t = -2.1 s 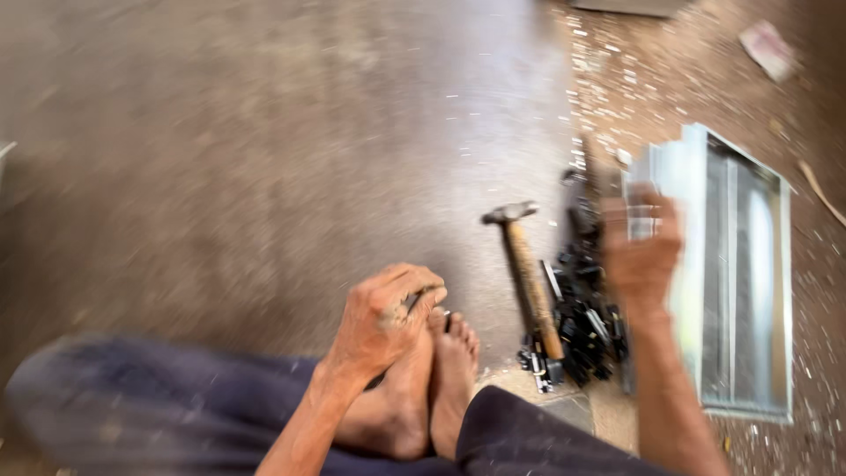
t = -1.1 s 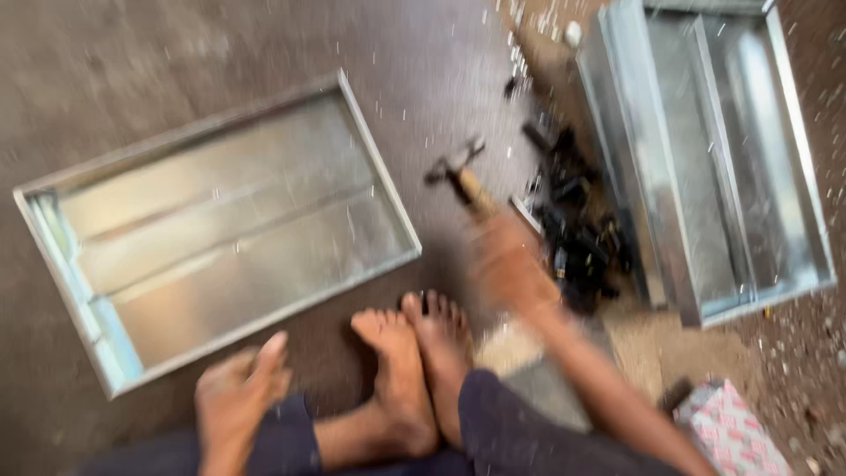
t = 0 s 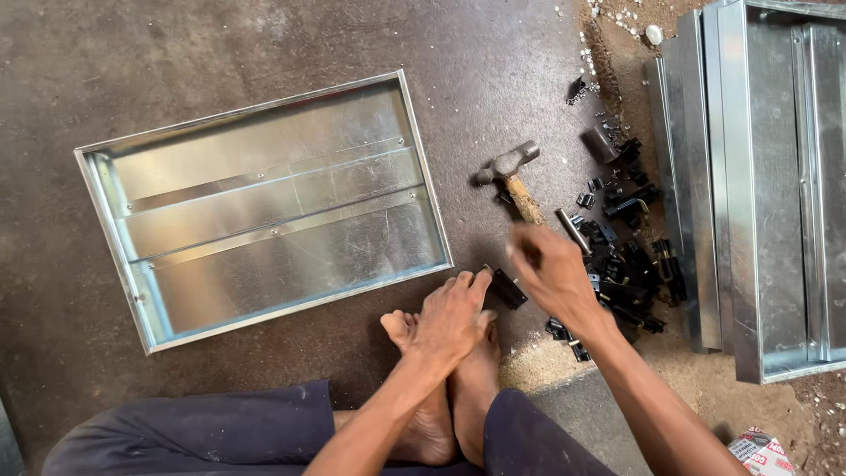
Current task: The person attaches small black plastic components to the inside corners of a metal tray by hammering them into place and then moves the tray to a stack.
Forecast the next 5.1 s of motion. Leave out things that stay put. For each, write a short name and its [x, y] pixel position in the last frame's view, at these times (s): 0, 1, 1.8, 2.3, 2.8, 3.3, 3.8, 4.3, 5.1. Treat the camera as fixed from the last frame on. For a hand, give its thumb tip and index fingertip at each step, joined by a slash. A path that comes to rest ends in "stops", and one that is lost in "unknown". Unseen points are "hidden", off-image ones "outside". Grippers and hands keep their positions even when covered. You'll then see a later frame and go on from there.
wooden-handled ball-peen hammer: [531, 218] [531, 218] [531, 218] [531, 218] [531, 218] [531, 218] [531, 218] [510, 228] [519, 247]
black latch with brass bolt: [505, 287] hidden [368, 239] [386, 219] [390, 214] [397, 214] [423, 200] [420, 196] [426, 202]
left hand: [494, 320]/[488, 273] [508, 256]/[524, 224] [338, 246]/[338, 229] [368, 233]/[367, 209] [383, 230]/[376, 209] [381, 226]/[375, 210] [407, 214]/[402, 198] [404, 210]/[401, 206] [409, 216]/[404, 197]
right hand: [510, 245]/[511, 230] [569, 102]/[576, 100] [436, 231]/[442, 229] [414, 238]/[421, 236] [428, 207]/[431, 203] [406, 229]/[422, 226] [459, 229]/[477, 213] [522, 282]/[523, 292] [527, 289]/[523, 308]

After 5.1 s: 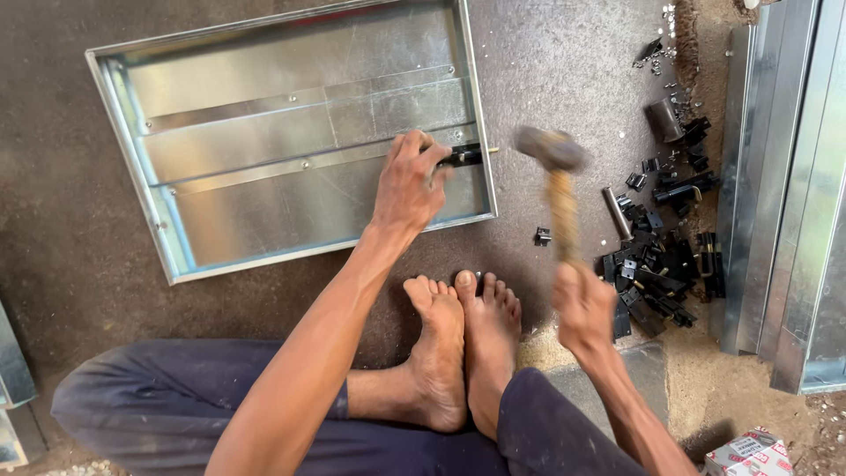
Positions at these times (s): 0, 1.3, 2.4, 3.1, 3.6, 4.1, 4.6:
wooden-handled ball-peen hammer: [564, 218] [611, 271] [545, 207] [613, 269] [569, 249] [524, 215] [542, 237]
slim steel punch: [616, 214] [445, 102] [461, 139] [580, 300] stops
thick dark steel cylinder: [664, 122] [664, 122] [664, 122] [673, 86] [460, 141] [462, 145] [451, 131]
left hand: [448, 171]/[446, 148] [469, 115]/[476, 103] [452, 138]/[461, 126] [666, 113]/[678, 101] [457, 149]/[465, 125] [453, 147]/[468, 126] [459, 134]/[463, 120]
right hand: [566, 264]/[555, 282] [607, 330]/[591, 354] [558, 262]/[563, 279] [612, 318]/[598, 345] [577, 295]/[571, 327] [545, 263]/[548, 285] [552, 284]/[554, 298]

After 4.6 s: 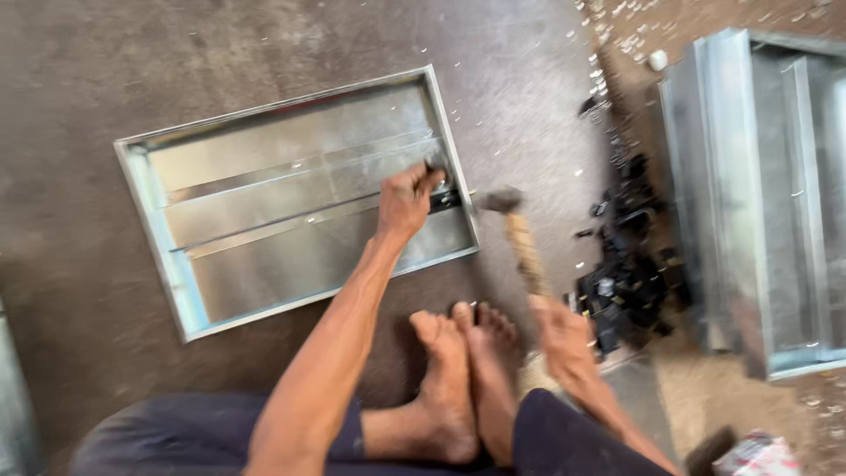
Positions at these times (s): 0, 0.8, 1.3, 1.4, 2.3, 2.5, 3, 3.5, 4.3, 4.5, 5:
shallow galvanized metal tray: [301, 202] [301, 202] [293, 174] [299, 171] [308, 193] [303, 193] [297, 193] [281, 181] stops
wooden-handled ball-peen hammer: [526, 254] [585, 285] [585, 285] [585, 285] [585, 285] [585, 285] [571, 279] [570, 244] [501, 219] [498, 218] [535, 216]
black latch with brass bolt: [443, 201] [443, 201] [459, 96] [458, 91] [441, 175] [440, 163] [436, 157] stops
thick dark steel cylinder: [435, 169] [532, 269] stops
left hand: [442, 173]/[445, 161] [415, 282]/[396, 259] [416, 180]/[392, 181] [426, 185]/[402, 182] [427, 254]/[410, 252] [418, 254]/[402, 248] [428, 242]/[415, 232] [427, 245]/[417, 239] [429, 242]/[420, 236] [426, 241]/[419, 238] [422, 152]/[409, 151]
right hand: [543, 299]/[548, 314] [585, 101]/[591, 99] [446, 197]/[442, 178] [448, 194]/[452, 170] [516, 209]/[514, 203] [495, 224]/[487, 215] [549, 279]/[577, 247] [581, 301]/[582, 294] [522, 270]/[526, 293] [520, 271]/[526, 292] [537, 279]/[534, 299]

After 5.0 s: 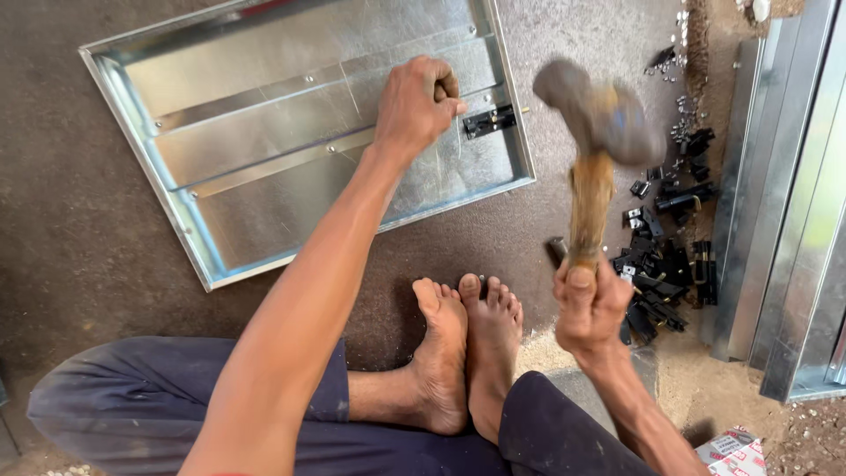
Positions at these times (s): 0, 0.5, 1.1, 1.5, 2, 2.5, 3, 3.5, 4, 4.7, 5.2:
shallow galvanized metal tray: [315, 131] [315, 131] [315, 131] [315, 131] [298, 157] [475, 135] [289, 135] [312, 132] [296, 182] [318, 169] [318, 169]
wooden-handled ball-peen hammer: [591, 205] [623, 219] [545, 244] [580, 177] [549, 187] [582, 198] stops
black latch with brass bolt: [489, 122] [489, 122] [489, 122] [489, 122] [461, 142] [323, 126] [80, 99] [155, 110] [147, 160] [156, 149] [156, 149]
black latch with brass bolt: [683, 197] [683, 197] [683, 197] [683, 197] [683, 197] [683, 197] [683, 197] [683, 197] [680, 183] [486, 135] [493, 140]
left hand: [467, 107]/[453, 103] [458, 92]/[446, 95] [472, 106]/[466, 71] [494, 100]/[458, 83] [386, 241]/[363, 233] [190, 72]/[174, 39] [446, 267]/[441, 257] [406, 240]/[380, 234] [394, 288]/[370, 285] [472, 161]/[479, 145] [487, 110]/[504, 122]
right hand: [576, 273]/[564, 290] [593, 256]/[572, 267] [548, 301]/[545, 298] [592, 232]/[614, 224] [536, 249]/[541, 235] [494, 170]/[483, 135] [424, 229]/[425, 197] [621, 263]/[664, 242] [679, 208]/[679, 173] [622, 193]/[627, 193] [556, 145]/[561, 142]

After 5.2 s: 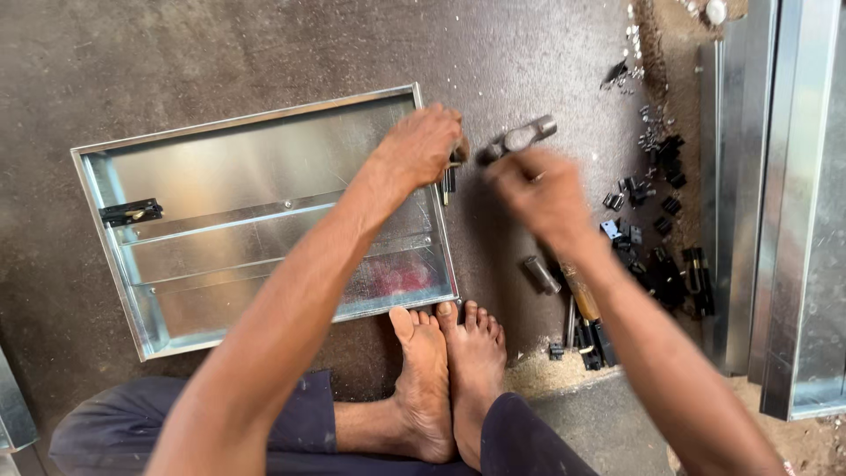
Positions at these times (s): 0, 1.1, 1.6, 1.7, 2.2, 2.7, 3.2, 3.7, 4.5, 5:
wooden-handled ball-peen hammer: [546, 212] [546, 212] [546, 212] [546, 212] [546, 212] [543, 212] [501, 190] [477, 181] [644, 191] [558, 202]
black latch with brass bolt: [449, 172] [463, 168] [401, 155] [401, 153] [412, 145] [416, 139] [415, 148] [418, 150] [424, 143] [424, 143]
slim steel punch: [571, 321] [571, 321] [571, 321] [571, 321] [571, 321] [571, 321] [571, 321] [571, 321] [483, 189] [430, 110]
left hand: [439, 146]/[458, 154] [459, 146]/[456, 155] [393, 162]/[393, 155] [400, 163]/[397, 152] [405, 158]/[395, 142] [419, 152]/[400, 153] [417, 159]/[401, 150] [411, 157]/[407, 156] [575, 298]/[589, 308] [432, 124]/[438, 104]
right hand: [504, 171]/[510, 168] [586, 109]/[586, 97] [448, 125]/[436, 117] [437, 126]/[429, 107] [435, 164]/[450, 165] [553, 261]/[579, 250] [517, 252]/[518, 270] [504, 239]/[517, 273] [641, 254]/[623, 285] [573, 268]/[566, 300]

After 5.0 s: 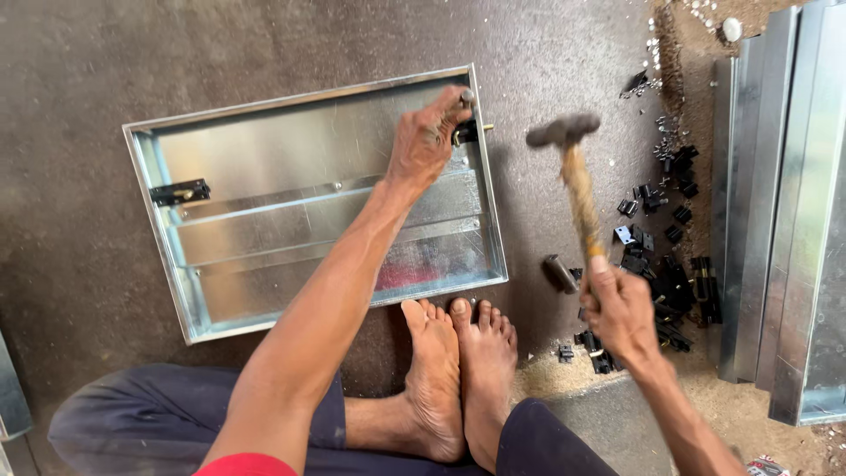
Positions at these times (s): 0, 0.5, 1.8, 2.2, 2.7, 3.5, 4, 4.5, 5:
shallow galvanized metal tray: [321, 205] [321, 205] [321, 205] [321, 205] [321, 205] [321, 205] [326, 200] [296, 187] [346, 208]
wooden-handled ball-peen hammer: [582, 202] [564, 163] [591, 219] [533, 176] [533, 177] [603, 275] stops
black latch with brass bolt: [180, 193] [180, 193] [180, 193] [180, 193] [180, 193] [180, 193] [149, 190] [123, 190] [197, 217]
black latch with brass bolt: [465, 131] [465, 131] [465, 131] [465, 131] [465, 131] [465, 131] [465, 110] [450, 74] [463, 127]
slim steel punch: [465, 102] [466, 126] [563, 239] stops
thick dark steel cylinder: [559, 275] [559, 275] [467, 116] [472, 113] [468, 107] [567, 182] stops
left hand: [464, 116]/[472, 97] [463, 121]/[472, 101] [458, 126]/[465, 106] [464, 124]/[469, 100] [461, 109]/[470, 96] [420, 214]/[406, 216] [379, 283]/[358, 295] [381, 216]/[354, 238] [422, 302]/[403, 301]
right hand: [596, 267]/[585, 299] [596, 229]/[590, 256] [614, 289]/[605, 319] [556, 232]/[560, 266] [552, 239]/[552, 253] [651, 97]/[663, 89] [526, 179]/[539, 160] [468, 167]/[471, 147] [598, 304]/[629, 291]

